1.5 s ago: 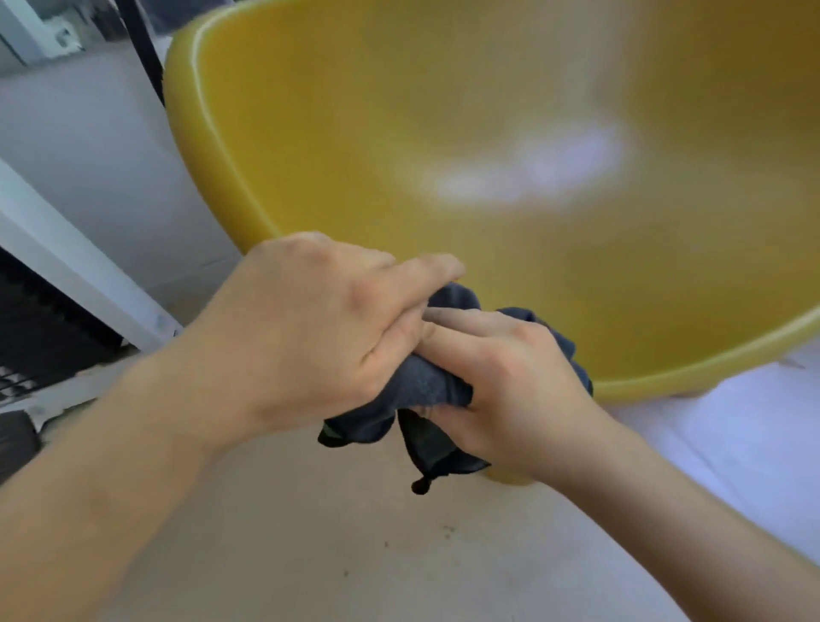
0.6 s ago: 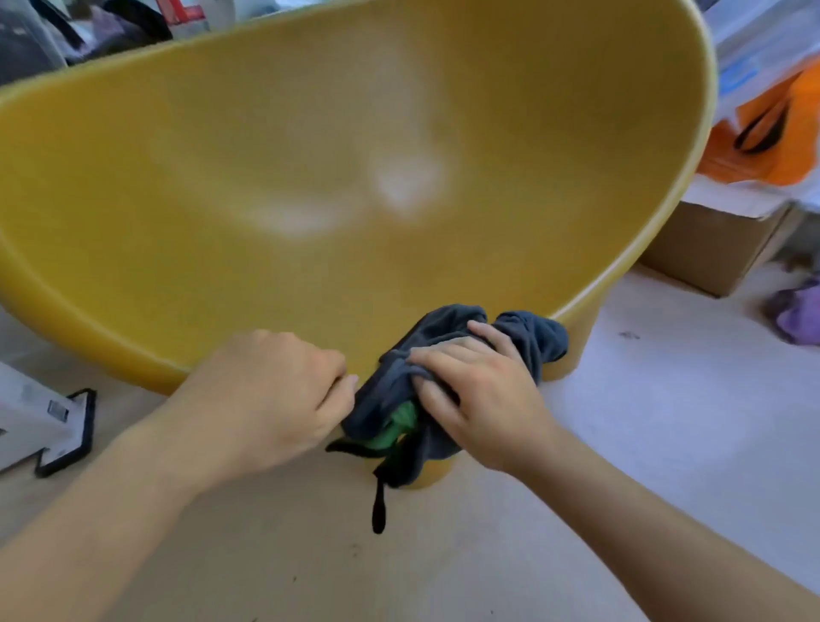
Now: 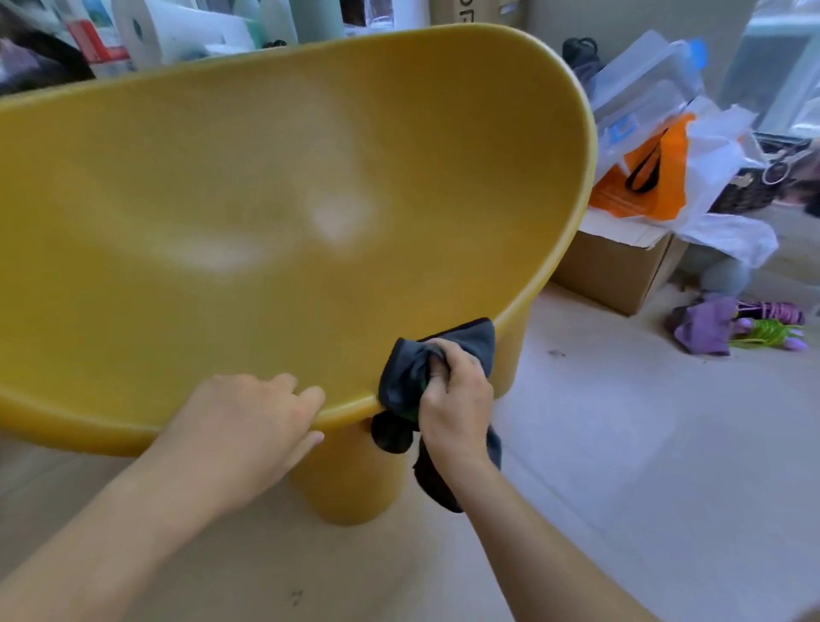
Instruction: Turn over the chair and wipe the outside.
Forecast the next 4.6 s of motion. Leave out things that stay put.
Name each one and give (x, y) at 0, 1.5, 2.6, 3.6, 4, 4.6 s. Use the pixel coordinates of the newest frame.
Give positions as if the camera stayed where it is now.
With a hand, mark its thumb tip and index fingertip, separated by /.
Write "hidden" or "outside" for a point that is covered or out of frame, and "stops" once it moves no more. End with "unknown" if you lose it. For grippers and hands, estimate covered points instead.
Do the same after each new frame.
yellow plastic chair: (288, 250) (318, 236) stops
dark gray and green towel: (429, 391) (526, 296) (629, 333) (534, 342) (489, 427) (347, 459)
left hand: (339, 434)/(308, 414) (554, 140)/(599, 113) (605, 362)/(548, 282) (479, 267)/(456, 280) (363, 329)/(404, 336) (49, 346)/(117, 326)
right hand: (436, 358)/(417, 347) (554, 364)/(505, 320) (670, 156)/(639, 176) (602, 215)/(609, 212) (567, 402)/(521, 356) (296, 320)/(333, 359)

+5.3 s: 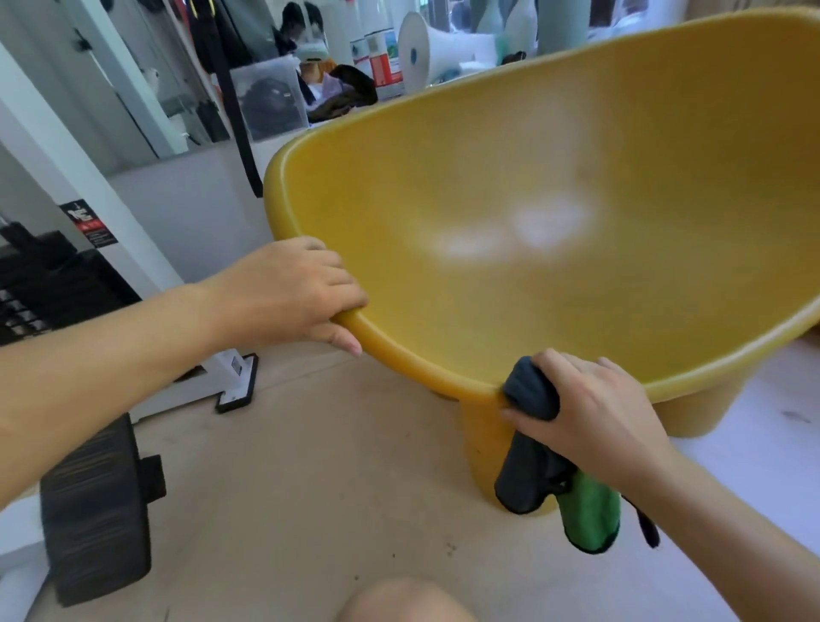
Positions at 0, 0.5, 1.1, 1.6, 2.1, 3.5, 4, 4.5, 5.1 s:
yellow plastic chair: (538, 237) (593, 231) (703, 273) (648, 261) (608, 275) (709, 332) (724, 336) (741, 340) (703, 337)
dark gray and green towel: (551, 455) outside outside outside outside outside (776, 419) outside outside
left hand: (366, 347)/(356, 305) outside/(760, 351) outside (803, 172)/(629, 205) outside/(668, 213) unknown
right hand: (508, 417)/(546, 393) outside outside outside outside outside outside outside outside

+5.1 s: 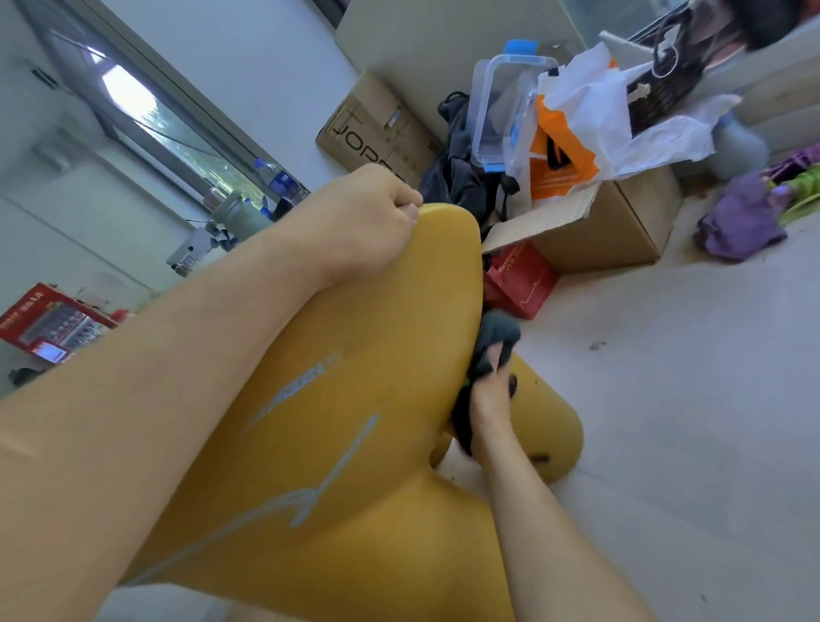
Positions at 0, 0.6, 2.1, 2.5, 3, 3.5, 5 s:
yellow plastic chair: (365, 423) (329, 455) (273, 499) (337, 441) (343, 438) (303, 448) (316, 457)
dark gray and green towel: (480, 372) (447, 345) (397, 349) (445, 362) (452, 403) (447, 402) (375, 277)
left hand: (412, 204)/(430, 215) (392, 228)/(395, 224) (328, 227)/(357, 254) (340, 218)/(377, 181) (361, 196)/(374, 181) (248, 302)/(272, 373) (297, 229)/(287, 296)
right hand: (492, 336)/(498, 333) (430, 347)/(454, 306) (301, 330)/(316, 251) (425, 353)/(447, 308) (423, 378)/(443, 342) (429, 395)/(453, 356) (317, 265)/(356, 198)

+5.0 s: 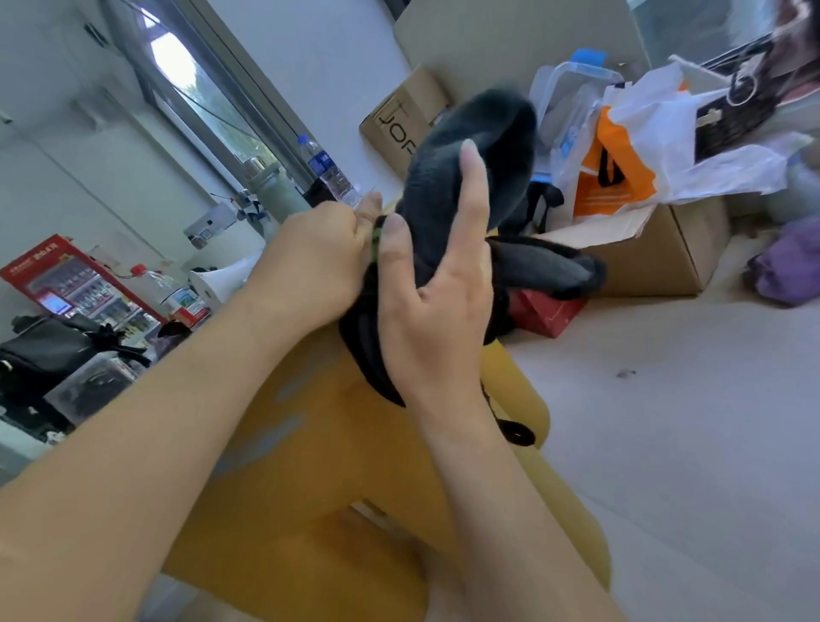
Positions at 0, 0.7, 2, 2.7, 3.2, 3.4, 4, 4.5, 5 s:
yellow plastic chair: (359, 436) (348, 429) (273, 491) (291, 448) (221, 514) (215, 519) (226, 530) (212, 536) (221, 547)
dark gray and green towel: (461, 244) (456, 394) (388, 369) (402, 297) (307, 374) (367, 385) (404, 477) (412, 475) (346, 438)
left hand: (375, 183)/(353, 255) (355, 231)/(352, 277) (295, 256)/(285, 322) (287, 270)/(259, 329) (262, 292)/(262, 339) (182, 365)/(195, 421) (157, 372)/(188, 418) (204, 401)/(220, 427) (283, 300)/(257, 349)
right hand: (401, 220)/(456, 152) (483, 330)/(481, 357) (315, 314)/(348, 273) (383, 235)/(411, 207) (262, 320)/(290, 281) (303, 384)/(315, 342) (343, 494)/(346, 428) (356, 478)/(351, 427) (286, 452)/(286, 377)

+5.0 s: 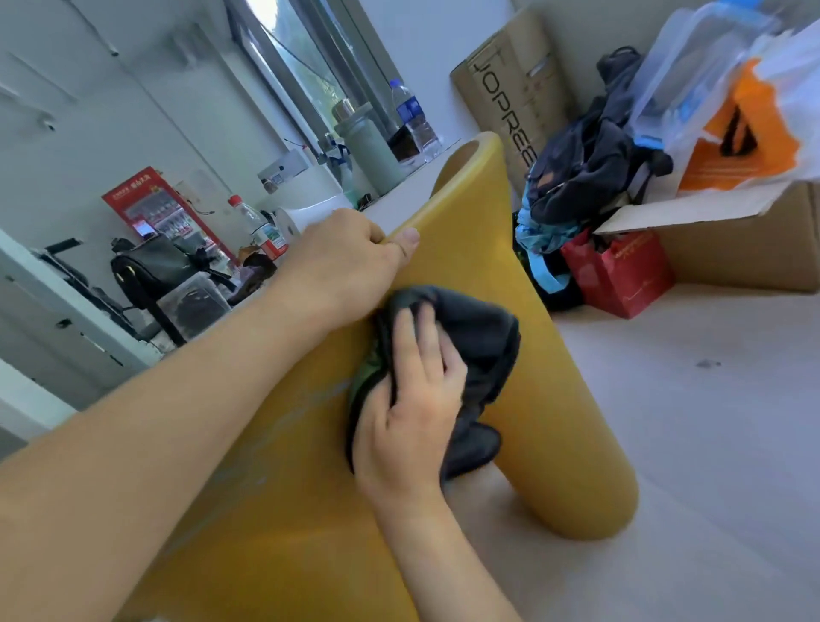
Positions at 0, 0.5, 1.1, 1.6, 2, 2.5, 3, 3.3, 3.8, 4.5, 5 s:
yellow plastic chair: (340, 430) (344, 436) (351, 416) (322, 446) (331, 431) (331, 431) (331, 431) (331, 431) (331, 431) (335, 417) (360, 403)
dark gray and green towel: (455, 359) (470, 332) (479, 292) (445, 361) (519, 414) (545, 446) (531, 433) (499, 378) (453, 327) (450, 302) (466, 324)
left hand: (413, 223)/(378, 268) (385, 220)/(377, 268) (362, 257)/(397, 274) (357, 260)/(395, 245) (493, 378)/(495, 314) (446, 386)/(429, 386) (495, 534)/(519, 510) (520, 377)/(459, 329) (332, 282)/(349, 270) (337, 292)/(363, 312) (351, 268)/(375, 241)
right hand: (401, 361)/(405, 296) (397, 304)/(399, 240) (428, 273)/(437, 235) (373, 345)/(389, 290) (472, 364)/(450, 333) (534, 423)/(506, 360) (537, 330)/(524, 322) (491, 326)/(479, 295) (471, 258)/(524, 208) (454, 270)/(479, 241) (485, 281)/(498, 267)

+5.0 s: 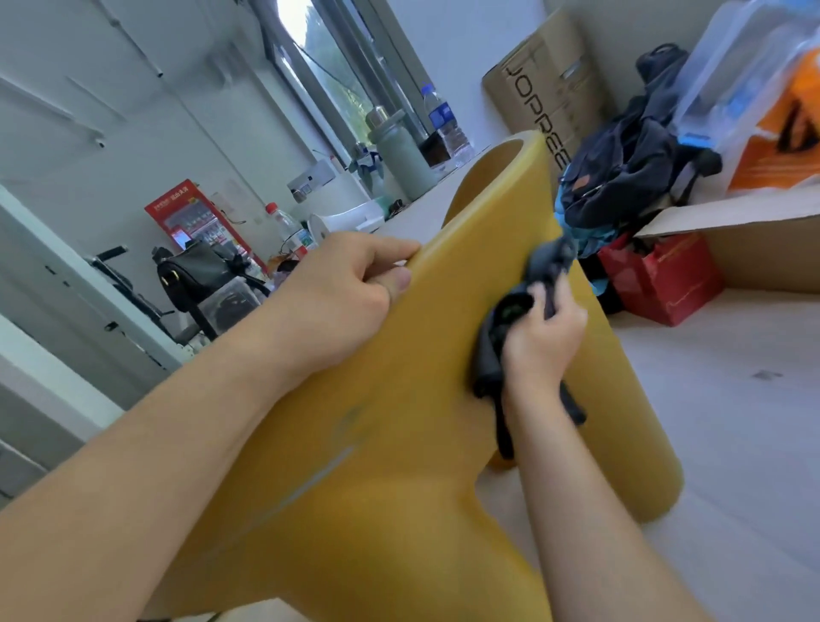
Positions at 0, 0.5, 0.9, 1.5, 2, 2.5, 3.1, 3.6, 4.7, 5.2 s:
yellow plastic chair: (416, 404) (399, 421) (389, 394) (434, 393) (369, 452) (388, 449) (394, 446) (343, 473) (356, 567) outside
dark gray and green towel: (512, 327) (493, 403) (464, 347) (479, 429) (470, 407) (483, 424) (461, 424) (382, 469) (484, 387) (469, 441)
left hand: (405, 267)/(429, 240) (385, 273)/(421, 250) (324, 335)/(369, 358) (343, 325)/(309, 406) (343, 321)/(340, 375) (344, 335)/(376, 356) (359, 297)/(392, 302) (188, 474)/(189, 545) (387, 328)/(364, 411) unknown
right hand: (534, 283)/(546, 269) (513, 368)/(532, 343) (469, 334)/(494, 295) (503, 407)/(523, 386) (480, 377)/(500, 346) (512, 375)/(506, 391) (495, 374)/(492, 375) (400, 416)/(402, 412) (512, 280)/(507, 277) unknown

